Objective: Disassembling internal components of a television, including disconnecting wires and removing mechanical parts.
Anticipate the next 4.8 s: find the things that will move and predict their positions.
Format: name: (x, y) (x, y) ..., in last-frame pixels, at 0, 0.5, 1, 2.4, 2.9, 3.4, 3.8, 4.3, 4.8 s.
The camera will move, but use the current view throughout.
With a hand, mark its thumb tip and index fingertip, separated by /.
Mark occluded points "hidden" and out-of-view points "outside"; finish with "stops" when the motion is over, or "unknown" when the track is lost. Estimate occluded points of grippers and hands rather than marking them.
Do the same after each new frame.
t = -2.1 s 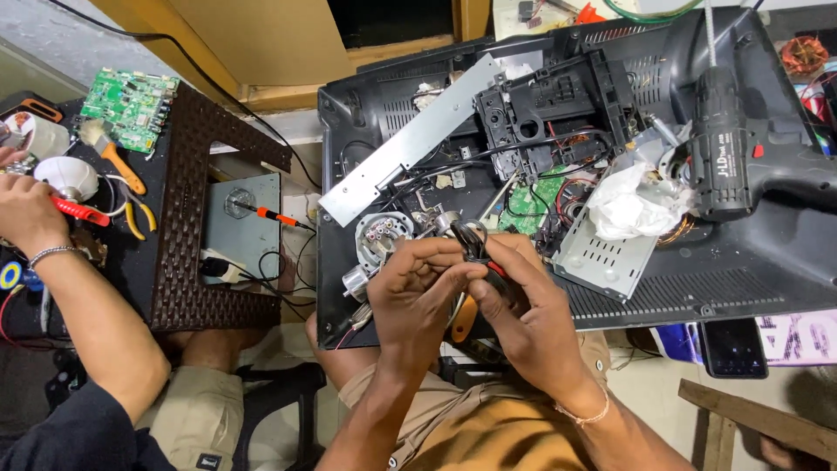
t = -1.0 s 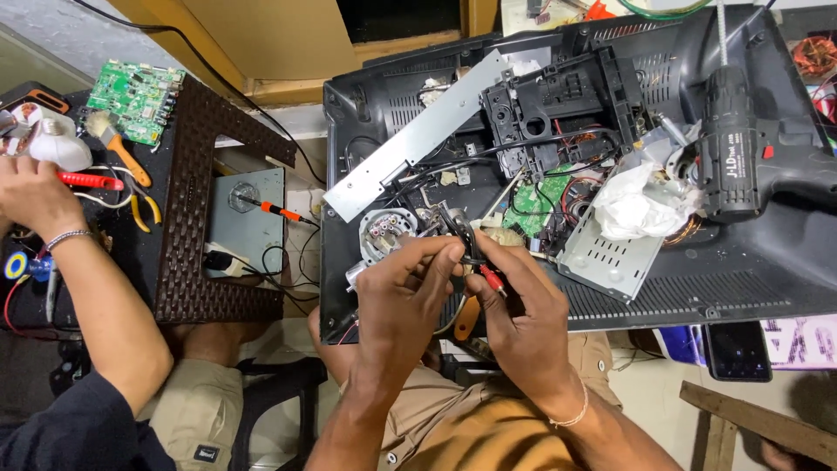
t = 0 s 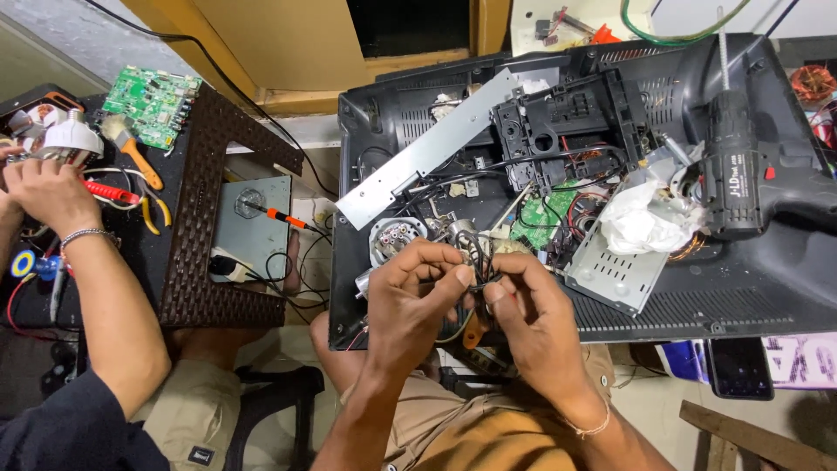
bundled black cable with plugs: (476, 259) (484, 261) (452, 285) (369, 118) (403, 133) (382, 148) stops
white plastic mechanism with rod and cord: (498, 235) (498, 235) (498, 235) (498, 235) (498, 235) (539, 232) (568, 233) (484, 272) (424, 303)
left hand: (467, 268)/(465, 269) (474, 271)/(466, 262) (439, 260)/(436, 259) (393, 143)/(387, 125) (416, 144)/(411, 120) (508, 236)/(499, 229) (494, 207)/(493, 200) (463, 227)/(469, 218) (428, 282)/(440, 271)
right hand: (490, 287)/(481, 273) (482, 290)/(476, 298) (467, 309)/(451, 322) (534, 303)/(530, 281) (526, 296)/(523, 288) (531, 298)/(528, 288) (527, 295)/(530, 293) (474, 305)/(515, 234) (490, 280)/(499, 249)

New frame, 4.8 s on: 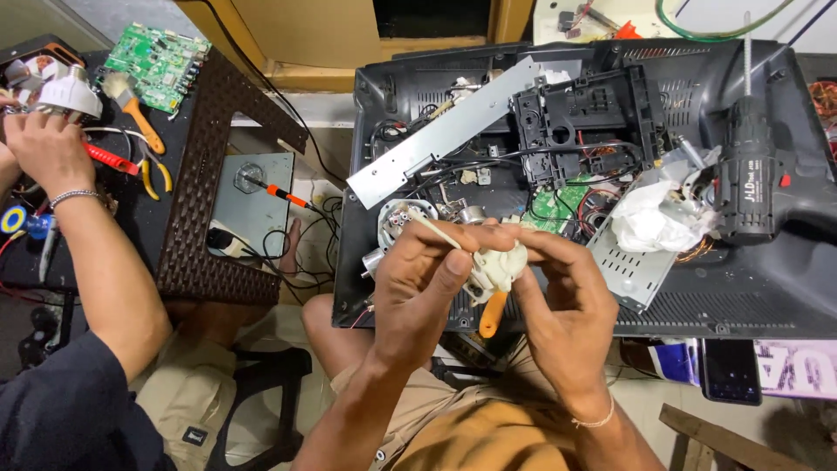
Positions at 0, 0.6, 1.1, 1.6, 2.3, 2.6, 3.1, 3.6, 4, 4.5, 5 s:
white plastic mechanism with rod and cord: (494, 264) (481, 262) (492, 244) (471, 251) (480, 261) (466, 259) (461, 258) (467, 247) (462, 246) (536, 178) (507, 205)
left hand: (461, 258)/(471, 248) (432, 235)/(448, 238) (480, 255)/(473, 212) (455, 236)/(462, 218) (471, 262)/(461, 224) (432, 251)/(417, 218) (391, 255)/(381, 222) (431, 241)/(419, 209) (402, 264)/(384, 211) (411, 286)/(388, 233) (378, 256)/(388, 242)
right hand: (512, 265)/(524, 234) (484, 297)/(505, 238) (493, 274)/(513, 225) (496, 276)/(507, 240) (476, 294)/(492, 229) (484, 293)/(485, 243) (509, 285)/(511, 237) (495, 271)/(500, 218) (480, 267)/(501, 224) (565, 251)/(574, 227) (499, 255)/(515, 220)

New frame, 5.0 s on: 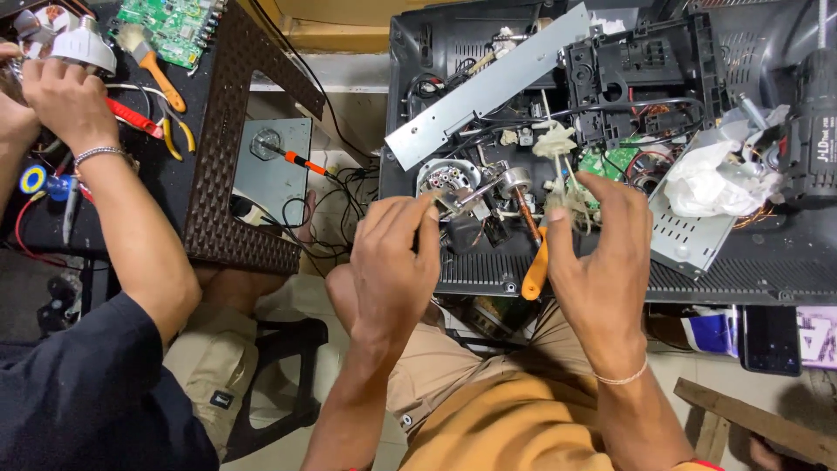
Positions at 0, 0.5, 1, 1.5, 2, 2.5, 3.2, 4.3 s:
small brass-colored metal mechanism: (447, 203) (502, 236) (508, 234) (522, 228) (542, 227) (539, 230) (544, 219) (571, 224)
left hand: (430, 212)/(439, 198) (472, 231)/(485, 212) (476, 228)/(487, 211) (496, 228)/(500, 208) (530, 231)/(532, 216) (530, 248)/(520, 204) (521, 246)/(513, 184) (528, 230)/(537, 203)
right hand: (564, 212)/(582, 174) (519, 255)/(510, 230) (536, 254)/(539, 241) (555, 242)/(548, 237) (559, 256)/(556, 217) (579, 234)/(580, 208) (558, 246)/(572, 201) (575, 229)/(575, 191)

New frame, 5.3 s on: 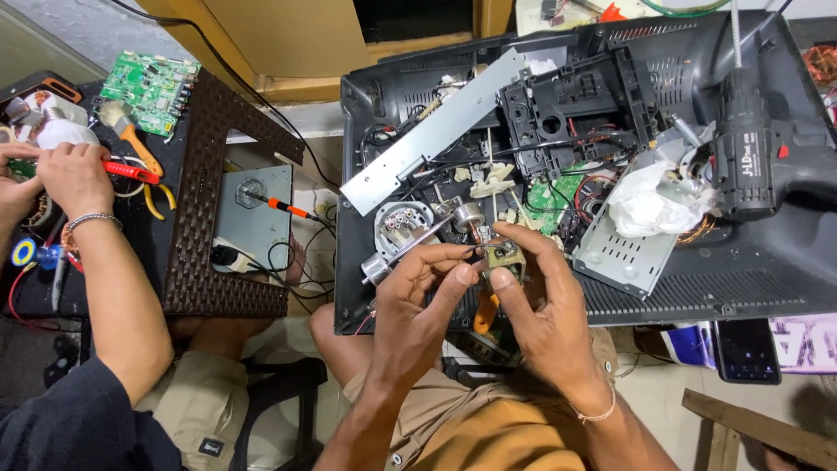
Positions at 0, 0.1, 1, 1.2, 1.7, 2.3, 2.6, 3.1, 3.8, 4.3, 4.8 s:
long silver metal plate: (434, 131) (434, 131) (434, 131) (434, 131) (434, 131) (434, 131) (434, 131) (434, 131) (434, 131) (449, 118) (481, 91)
left hand: (467, 267)/(468, 244) (469, 268)/(467, 248) (472, 264)/(476, 250) (474, 264)/(479, 250) (475, 270)/(480, 248) (117, 273)/(128, 276) (92, 140)/(102, 158) (115, 122)/(123, 130) (416, 187)/(409, 165) (420, 164)/(415, 115) (420, 136)/(419, 125)
right hand: (506, 269)/(505, 222) (497, 273)/(499, 226) (516, 263)/(504, 224) (519, 261)/(504, 226) (521, 262)/(505, 228) (523, 259)/(509, 226) (521, 260)/(513, 225) (518, 274)/(506, 235) (517, 261)/(498, 240) (508, 259)/(490, 231) (525, 278)/(512, 247)

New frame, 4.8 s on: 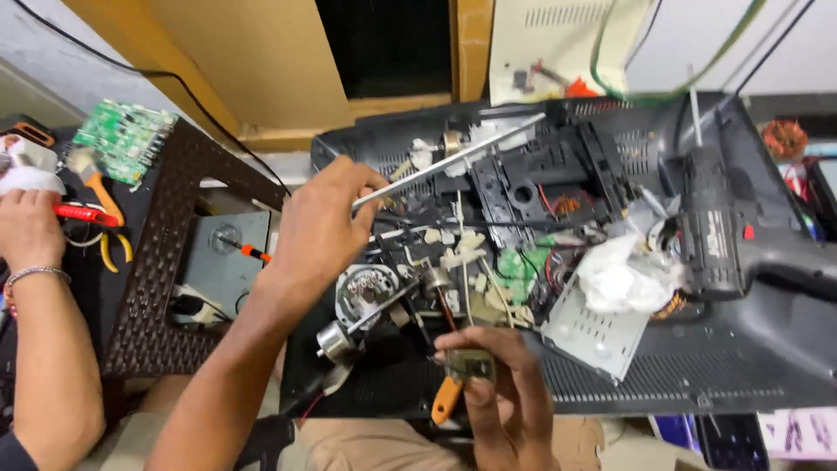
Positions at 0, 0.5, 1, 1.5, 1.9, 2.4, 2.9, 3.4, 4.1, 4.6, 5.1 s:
small brass-colored metal mechanism: (468, 365) (466, 364) (463, 365) (457, 359) (471, 336) (480, 346) (504, 353) (509, 356) (444, 375) (295, 292) (298, 290)
long silver metal plate: (447, 161) (452, 104) (457, 118) (452, 132) (446, 138) stops
left hand: (383, 205)/(383, 194) (399, 126)/(396, 111) (420, 130)/(420, 121) (408, 151)/(406, 134) (436, 330)/(439, 284) (442, 359)/(452, 332) (477, 373)/(481, 364) (480, 389)/(490, 369) (456, 398)/(458, 343) (302, 309)/(283, 351) (321, 313)/(322, 324)
right hand: (480, 380)/(469, 338) (479, 381)/(475, 334) (475, 379)/(473, 335) (463, 371)/(460, 323) (486, 340)/(473, 301) (486, 357)/(487, 316) (520, 353)/(514, 335) (534, 352)/(523, 330) (540, 383)/(550, 331) (518, 351)/(510, 348) (524, 356)/(520, 351)

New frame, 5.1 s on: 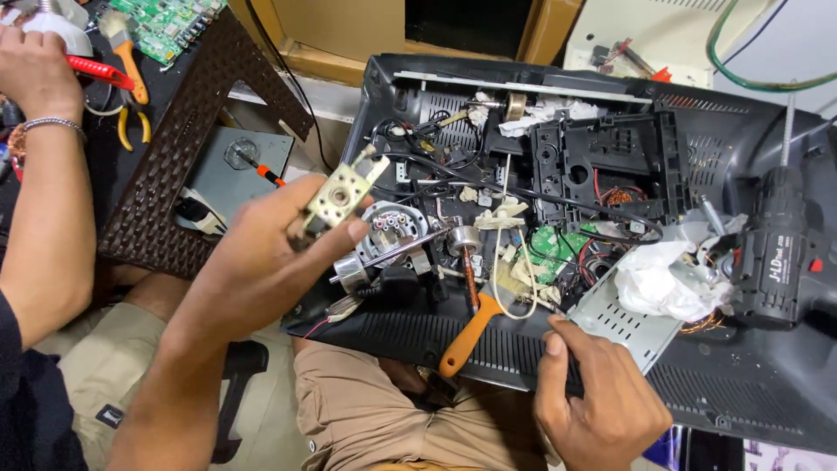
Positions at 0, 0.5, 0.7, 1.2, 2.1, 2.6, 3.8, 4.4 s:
small brass-colored metal mechanism: (340, 196) (373, 141) (405, 128) (414, 124) (394, 140) (361, 119) (414, 112) hidden
left hand: (361, 226)/(354, 242) (377, 165)/(376, 144) (403, 150)/(403, 142) (404, 139)/(410, 119) (404, 154)/(399, 143) (370, 129)/(355, 119) (425, 105)/(406, 92) (448, 161)/(468, 145)

